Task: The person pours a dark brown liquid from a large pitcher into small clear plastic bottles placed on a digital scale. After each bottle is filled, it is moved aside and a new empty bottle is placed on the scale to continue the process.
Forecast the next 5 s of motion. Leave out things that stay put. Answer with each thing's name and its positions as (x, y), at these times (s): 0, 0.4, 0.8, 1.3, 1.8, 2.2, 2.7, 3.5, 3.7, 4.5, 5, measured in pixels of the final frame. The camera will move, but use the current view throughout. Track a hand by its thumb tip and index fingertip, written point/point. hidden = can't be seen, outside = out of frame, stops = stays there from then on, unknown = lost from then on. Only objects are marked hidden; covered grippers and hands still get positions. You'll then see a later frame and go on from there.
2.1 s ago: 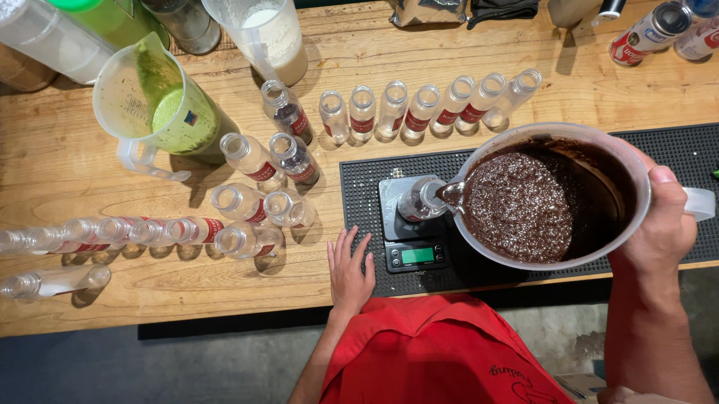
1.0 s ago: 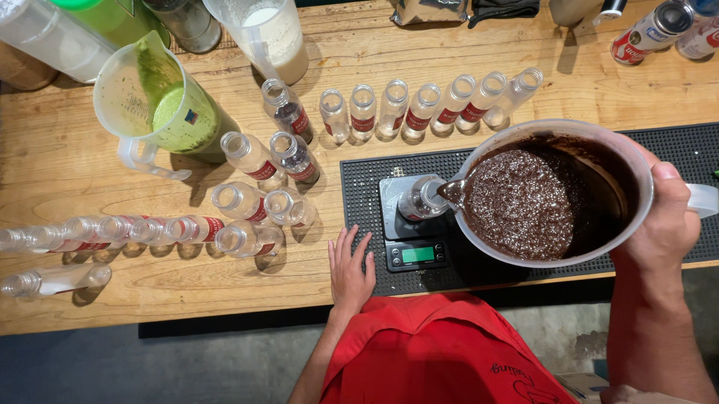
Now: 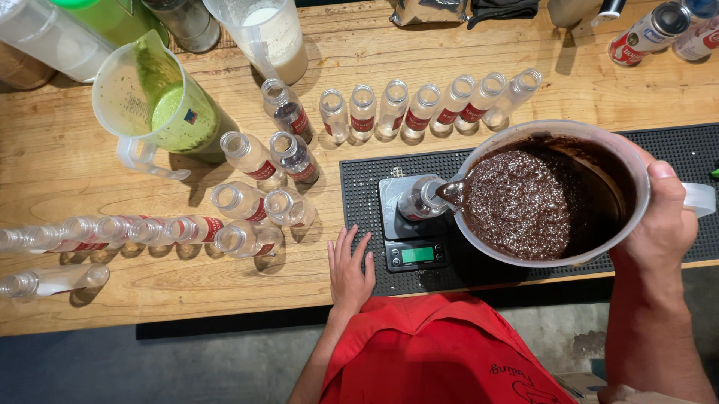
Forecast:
right hand: (658, 172)/(609, 145) (659, 173)/(606, 146) (660, 172)/(610, 147) (665, 169)/(609, 147) (683, 164)/(607, 143) (677, 164)/(607, 145) (677, 166)/(609, 145) (680, 166)/(611, 147) stops

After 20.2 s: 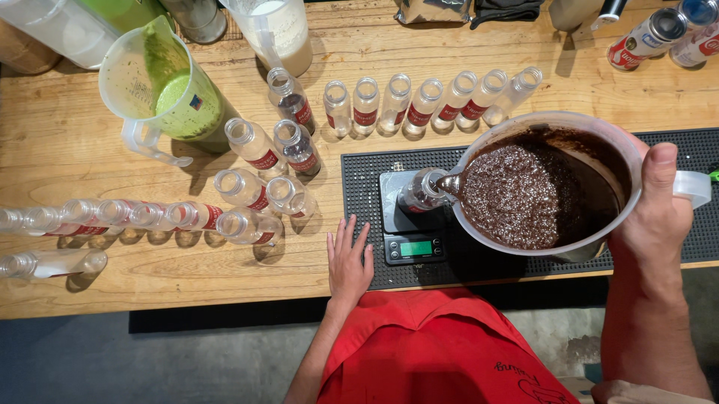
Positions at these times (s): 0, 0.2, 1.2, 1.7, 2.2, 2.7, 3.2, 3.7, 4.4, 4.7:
large clear pitcher of dark brown liquid: (546, 185) (546, 185) (546, 185) (545, 186) (548, 185) (554, 184) (548, 193) (545, 200) (561, 190) (559, 187)
right hand: (667, 153)/(606, 136) (668, 152)/(607, 134) (668, 154)/(606, 136) (669, 153)/(604, 136) (672, 154)/(614, 138) (686, 156)/(613, 138) (651, 187)/(624, 205) (641, 198)/(596, 172) (641, 206)/(612, 171) (646, 210)/(607, 166)

